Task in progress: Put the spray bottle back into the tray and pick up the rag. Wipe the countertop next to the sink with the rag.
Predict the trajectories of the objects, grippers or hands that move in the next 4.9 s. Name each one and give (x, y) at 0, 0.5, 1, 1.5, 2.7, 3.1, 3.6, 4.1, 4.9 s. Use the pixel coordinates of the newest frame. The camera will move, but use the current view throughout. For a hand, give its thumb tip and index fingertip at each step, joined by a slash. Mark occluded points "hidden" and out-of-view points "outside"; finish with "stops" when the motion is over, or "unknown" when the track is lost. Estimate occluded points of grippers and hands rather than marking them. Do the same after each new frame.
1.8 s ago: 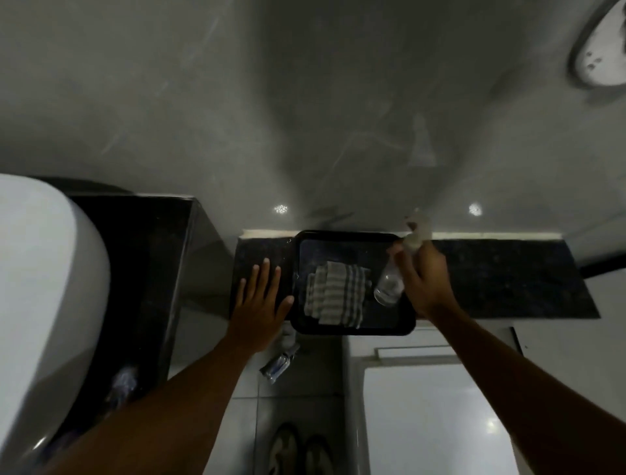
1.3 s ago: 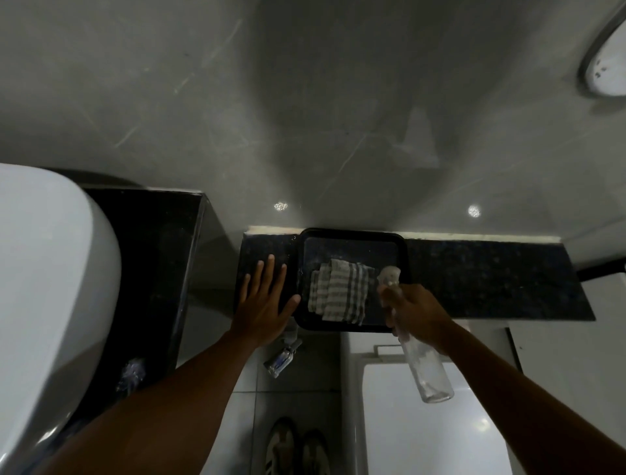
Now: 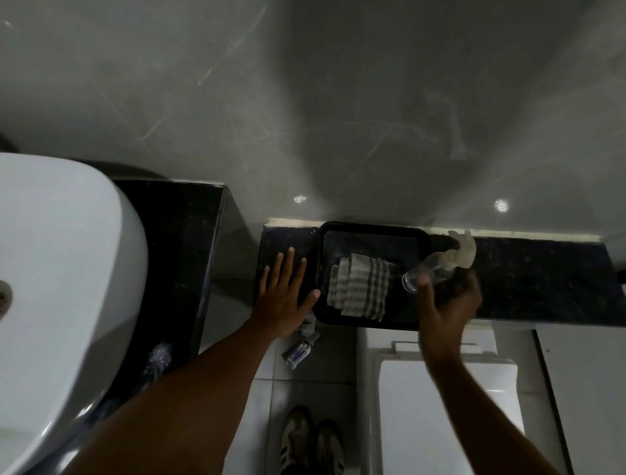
striped grey and white rag: (360, 286) (359, 284) (320, 254) (181, 301) (134, 424) (127, 465) outside outside outside
left hand: (315, 290)/(300, 258) (329, 301)/(331, 270) (311, 312)/(304, 267) outside outside outside outside outside outside
right hand: (416, 282)/(449, 272) (368, 284)/(375, 278) (316, 268)/(316, 251) (140, 340)/(165, 284) outside/(115, 407) outside/(109, 448) outside/(99, 472) outside/(31, 354) outside/(14, 312)

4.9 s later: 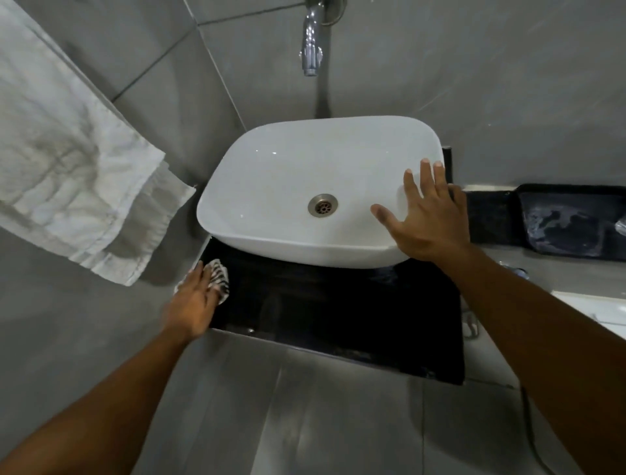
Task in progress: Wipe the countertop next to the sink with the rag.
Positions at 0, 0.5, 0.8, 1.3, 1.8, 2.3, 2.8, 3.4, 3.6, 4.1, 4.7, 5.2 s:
striped grey and white rag: (207, 281) (419, 341) (289, 315) (324, 302) (305, 289) (232, 300) (429, 343) (213, 288) (256, 303) (432, 295) (393, 297) (415, 338)
left hand: (214, 288)/(205, 270) (459, 366)/(438, 323) (296, 333)/(299, 302) (347, 311)/(343, 282) (315, 301)/(323, 277) (247, 304)/(236, 288) (466, 364)/(449, 325) (226, 289)/(217, 276) (275, 296)/(260, 284) (469, 307)/(457, 286) (402, 309)/(398, 278) (449, 372)/(424, 341)
right hand: (378, 205)/(411, 167) (379, 205)/(413, 169) (380, 204)/(412, 169) (372, 209)/(404, 171) (380, 206)/(408, 171) (376, 207)/(406, 172) (379, 206)/(408, 173) (381, 202)/(407, 171) (381, 202)/(406, 173) (382, 207)/(406, 171) (418, 328)/(396, 289) (451, 373)/(432, 345)

